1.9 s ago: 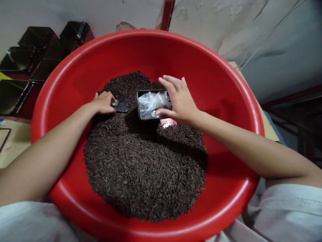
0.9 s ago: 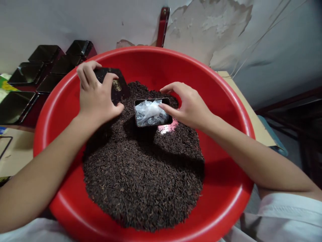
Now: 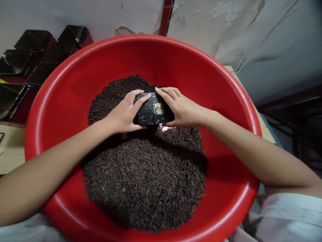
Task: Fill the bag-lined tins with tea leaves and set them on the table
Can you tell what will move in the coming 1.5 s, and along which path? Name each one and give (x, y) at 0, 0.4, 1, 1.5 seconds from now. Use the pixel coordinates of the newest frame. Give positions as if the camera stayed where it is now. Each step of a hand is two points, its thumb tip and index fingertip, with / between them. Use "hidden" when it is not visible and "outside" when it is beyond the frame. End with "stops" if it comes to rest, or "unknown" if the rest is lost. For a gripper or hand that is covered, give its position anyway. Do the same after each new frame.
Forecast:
dark red tea tin: (152, 114) (151, 112) (150, 114) (158, 108)
black tin lid with gold print: (152, 109) (151, 107) (150, 109) (158, 101)
left hand: (146, 129)/(153, 95) (150, 128)/(145, 84) (145, 100)/(141, 90) (156, 121)/(160, 85)
right hand: (163, 125)/(153, 88) (163, 124)/(153, 89) (153, 128)/(152, 88) (157, 120)/(156, 83)

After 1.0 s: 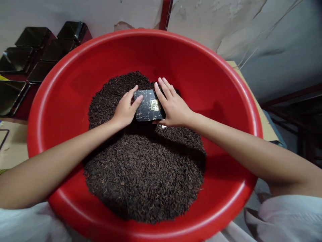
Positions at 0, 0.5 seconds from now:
dark red tea tin: (149, 110) (157, 104)
black tin lid with gold print: (149, 106) (157, 98)
left hand: (143, 96)/(140, 87) (156, 117)/(159, 81)
right hand: (152, 124)/(151, 84) (156, 117)/(155, 79)

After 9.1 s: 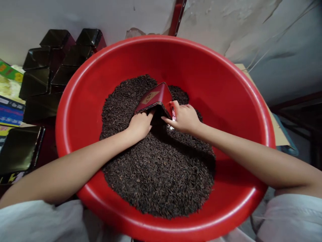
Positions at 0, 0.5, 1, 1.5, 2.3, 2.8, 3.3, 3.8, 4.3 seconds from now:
dark red tea tin: (155, 102) (158, 105) (165, 101) (163, 101) (154, 113) (167, 98) (161, 106) (162, 104) (160, 108)
black tin lid with gold print: (153, 113) (156, 114) (147, 106) (130, 105) stops
clear plastic liner bag: hidden hidden (165, 104) (165, 104) (165, 103) (164, 102) (155, 113) (156, 114) (149, 99)
left hand: (150, 125)/(153, 110) (151, 118)/(157, 112) (151, 96)/(155, 91) (126, 110)/(127, 102) (148, 116)/(151, 112) (157, 117)/(158, 121) (147, 106)/(148, 95) (152, 122)/(151, 100) (132, 78)/(131, 79)
right hand: (162, 119)/(170, 106) (165, 123)/(169, 104) (175, 114)/(170, 107) (172, 116)/(169, 109) (163, 130)/(168, 115) (173, 112)/(166, 111) (167, 117)/(164, 110) (170, 115)/(167, 110) (170, 116)/(167, 109)

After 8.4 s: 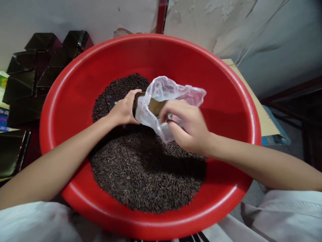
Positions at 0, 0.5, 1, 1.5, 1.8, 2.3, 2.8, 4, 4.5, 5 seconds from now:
dark red tea tin: (146, 109) (145, 110) (144, 105) (143, 102) (143, 103) (145, 107) (145, 107) (140, 97) (140, 100) (148, 106)
clear plastic liner bag: (169, 104) (163, 111) (163, 105) (162, 96) (162, 99) (165, 108) (165, 107) (156, 76) (156, 82) (168, 111)
handful of dark tea leaves: hidden hidden hidden hidden hidden (149, 149) (168, 136) (161, 88) hidden hidden
left hand: (143, 121)/(144, 92) (142, 120)/(138, 94) (143, 116)/(138, 91) (145, 114)/(137, 91) (144, 115)/(137, 89) (142, 117)/(141, 91) (142, 118)/(142, 91) (143, 113)/(133, 86) (146, 113)/(129, 88) (144, 117)/(142, 92)

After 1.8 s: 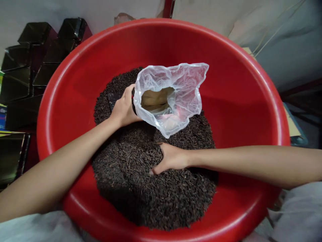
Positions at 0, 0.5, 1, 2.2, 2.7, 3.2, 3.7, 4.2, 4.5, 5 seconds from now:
dark red tea tin: (147, 102) (150, 107) (150, 107) (144, 96) (144, 100) (153, 106) (151, 107) stops
clear plastic liner bag: (170, 98) (172, 109) (173, 107) (163, 71) (164, 78) (177, 112) (173, 109) (174, 107) (174, 107) (166, 111)
handful of dark tea leaves: hidden (156, 161) (188, 162) (168, 86) hidden hidden hidden hidden hidden hidden
handful of dark tea leaves: hidden hidden hidden hidden hidden hidden hidden (157, 166) (173, 168) (191, 110)
left hand: (149, 116)/(141, 87) (147, 118)/(145, 89) (147, 119)/(147, 89) (147, 114)/(136, 83) (151, 114)/(132, 86) (148, 118)/(147, 91) stops
right hand: (151, 176)/(146, 162) (153, 189)/(149, 175) (200, 200)/(176, 191) (183, 91)/(181, 79) (148, 151)/(150, 134) unknown

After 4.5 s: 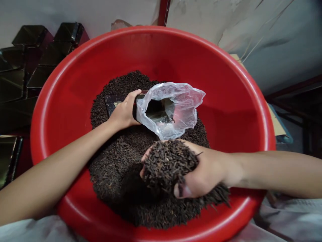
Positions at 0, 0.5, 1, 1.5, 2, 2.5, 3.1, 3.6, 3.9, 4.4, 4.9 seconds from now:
dark red tea tin: (148, 108) (147, 107) (140, 100) (147, 109) (148, 110) (148, 110) (148, 110) (146, 109) (145, 108) (147, 109) (148, 111)
clear plastic liner bag: (170, 109) (162, 113) (158, 80) (170, 105) (170, 112) (169, 113) (169, 109) (164, 114) (167, 102) (171, 100) (170, 119)
handful of dark tea leaves: (169, 165) (185, 111) (162, 99) hidden hidden hidden hidden hidden hidden hidden hidden
handful of dark tea leaves: hidden hidden hidden hidden hidden hidden (182, 157) (170, 113) (162, 116) hidden hidden
left hand: (143, 121)/(143, 92) (143, 121)/(144, 92) (145, 114)/(132, 86) (144, 122)/(139, 93) (144, 122)/(144, 94) (142, 122)/(142, 94) (142, 123)/(143, 95) (142, 124)/(143, 94) (144, 121)/(141, 91) (145, 123)/(140, 93) (144, 125)/(145, 98)
right hand: (183, 201)/(146, 165) (175, 99)/(167, 105) (179, 98)/(174, 92) (148, 142)/(151, 131) (146, 157)/(147, 134) (140, 172)/(143, 159) (184, 179)/(166, 171) (183, 77)/(153, 98) (171, 113)/(158, 114) (145, 155)/(146, 131) (148, 172)/(147, 152)

